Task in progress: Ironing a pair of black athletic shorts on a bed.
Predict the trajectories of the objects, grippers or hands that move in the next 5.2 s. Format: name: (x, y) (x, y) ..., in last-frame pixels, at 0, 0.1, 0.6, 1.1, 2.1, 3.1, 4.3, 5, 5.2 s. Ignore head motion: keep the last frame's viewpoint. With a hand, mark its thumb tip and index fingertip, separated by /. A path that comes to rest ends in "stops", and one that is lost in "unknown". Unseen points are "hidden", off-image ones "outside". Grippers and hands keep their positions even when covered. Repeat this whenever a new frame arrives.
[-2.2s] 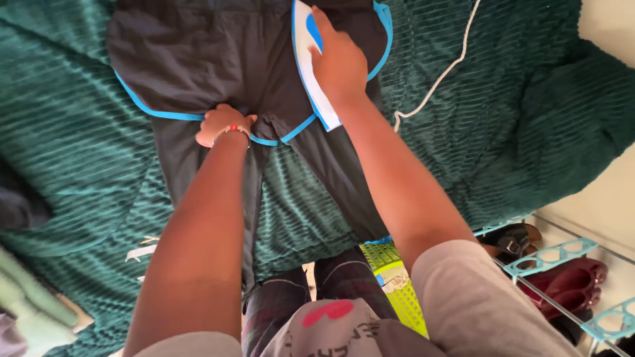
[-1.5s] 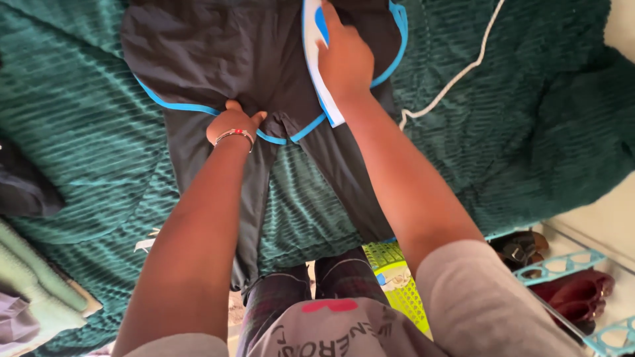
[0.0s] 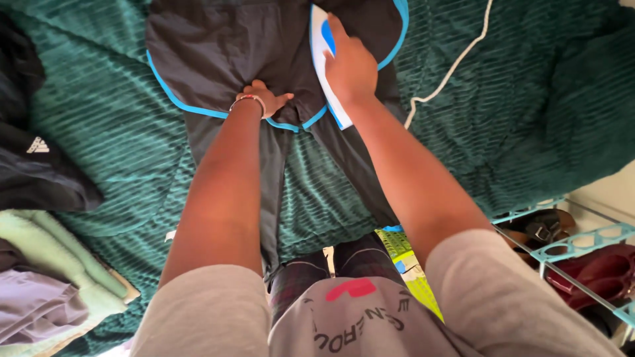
white and blue iron: (337, 67) (334, 55) (339, 82) (338, 72) (366, 105) (312, 73) (320, 89) (324, 100) (322, 95)
left hand: (292, 96)/(257, 89) (291, 93)/(255, 86) (291, 95)/(258, 89) (289, 94)/(256, 88) (282, 133)/(265, 105) (283, 133)/(267, 103) (287, 135)/(265, 98) stops
right hand: (328, 54)/(332, 14) (325, 41)/outside (329, 72)/(336, 34) (328, 59)/(335, 15) (359, 93)/(362, 54) (303, 63)/(306, 20) (313, 80)/(321, 44) (315, 92)/(325, 55) (312, 82)/(322, 46)

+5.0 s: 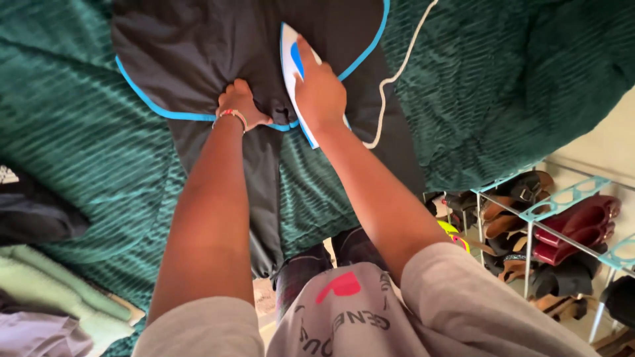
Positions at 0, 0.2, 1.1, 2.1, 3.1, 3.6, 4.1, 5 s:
white and blue iron: (308, 85) (305, 80) (299, 70) (326, 80) (270, 44) (277, 69) (261, 49) (253, 48)
left hand: (271, 124)/(244, 90) (269, 125)/(243, 91) (267, 127)/(239, 95) (270, 127)/(245, 99) (265, 125)/(247, 98) (261, 123)/(248, 98) (248, 108)/(237, 92) (225, 92)/(204, 52)
right hand: (297, 77)/(303, 37) (293, 68)/(298, 27) (284, 56)/(289, 14) (321, 69)/(336, 29) (259, 22)/outside (265, 55)/(269, 12) (248, 25)/outside (241, 29)/outside

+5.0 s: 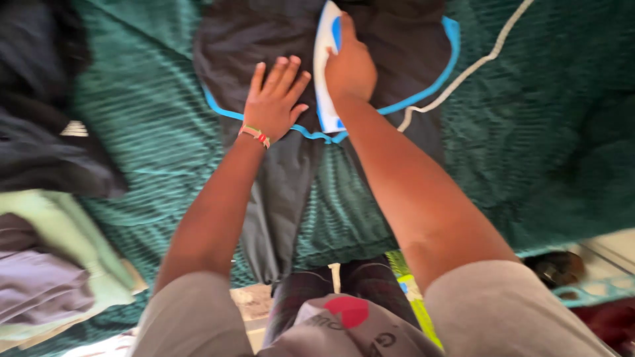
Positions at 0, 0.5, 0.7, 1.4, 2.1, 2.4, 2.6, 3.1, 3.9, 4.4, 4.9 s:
left hand: (298, 100)/(294, 61) (310, 72)/(303, 38) (155, 29)/(116, 12) (295, 102)/(270, 78) (246, 77)/(219, 64) (208, 86)/(206, 84) (208, 88)/(208, 85) (212, 92)/(209, 87) (210, 93)/(207, 87) (267, 105)/(247, 83) (254, 98)/(227, 84)
right hand: (332, 51)/(348, 13) (336, 50)/(353, 12) (336, 51)/(353, 13) (335, 52)/(349, 13) (340, 50)/(356, 10) (341, 51)/(357, 12) (340, 49)/(353, 9) (338, 49)/(352, 14) (335, 45)/(347, 25) (335, 44)/(347, 33) (335, 45)/(346, 31)

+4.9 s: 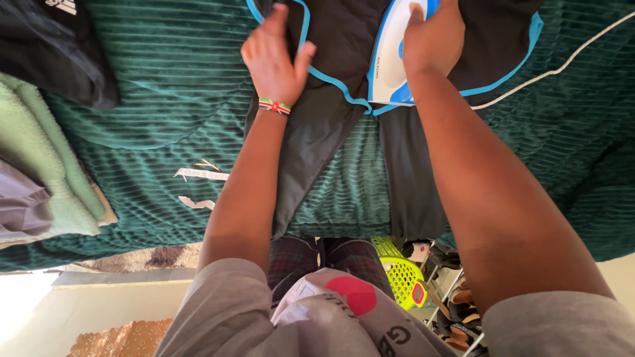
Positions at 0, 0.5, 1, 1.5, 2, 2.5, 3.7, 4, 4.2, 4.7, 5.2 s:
white and blue iron: (403, 40) (404, 39) (403, 36) (401, 34) (402, 34) (402, 46) (407, 69) (401, 115) (399, 107) (402, 103) (395, 114)
black athletic shorts with blue trim and attached leggings: (361, 52) (360, 50) (359, 48) (362, 46) (383, 64) stops
right hand: (416, 7)/outside (417, 9)/outside (415, 6)/outside (414, 6)/outside (416, 4)/outside (417, 15)/outside (419, 54)/(456, 14) (411, 108)/(443, 69) (408, 101)/(438, 64) (416, 94)/(452, 59) (476, 96)/(472, 111)

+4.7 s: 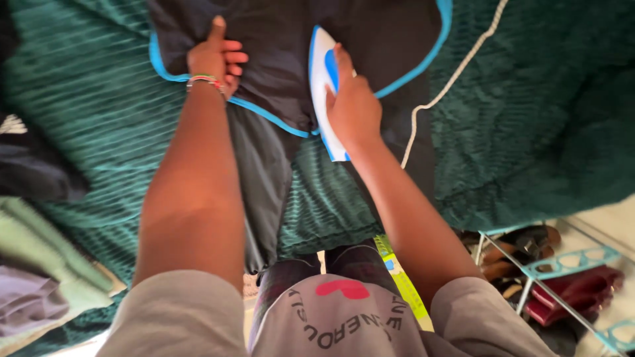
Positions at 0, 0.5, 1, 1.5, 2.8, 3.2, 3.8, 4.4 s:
white and blue iron: (335, 95) (333, 108) (328, 100) (320, 90) hidden outside outside outside
black athletic shorts with blue trim and attached leggings: (300, 77) (300, 77) (300, 77) (300, 77) (287, 65) (291, 71) (291, 79) (292, 84)
left hand: (219, 18)/(235, 48) (211, 16)/(227, 45) (347, 77)/(336, 99) (345, 85)/(332, 90) unknown
right hand: (328, 88)/(343, 43) (403, 62)/(408, 77) (381, 67)/(389, 75) (377, 86)/(392, 99) (389, 27)/(400, 35) (394, 34)/(403, 35) (401, 29)/(398, 43) (404, 31)/(396, 38)

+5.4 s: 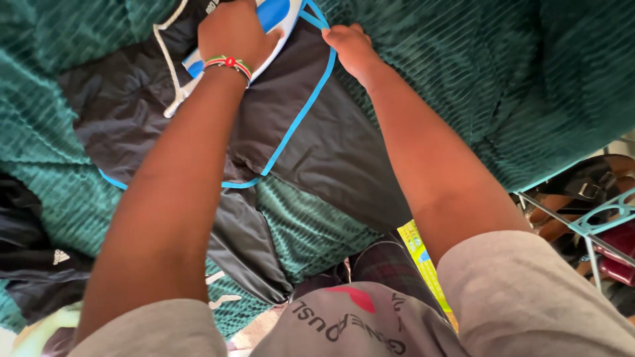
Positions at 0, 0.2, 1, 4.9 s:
white and blue iron: (248, 32) (248, 38) (238, 44) (265, 38)
black athletic shorts with blue trim and attached leggings: (244, 123) (241, 123) (244, 129) (255, 113)
left hand: (279, 33)/(251, 16) (275, 33)/(247, 21) (267, 28)/(238, 17) (297, 30)/(269, 26)
right hand: (326, 31)/(325, 40) (325, 32)/(324, 40) (329, 35)/(330, 42) (353, 13)/(355, 20)

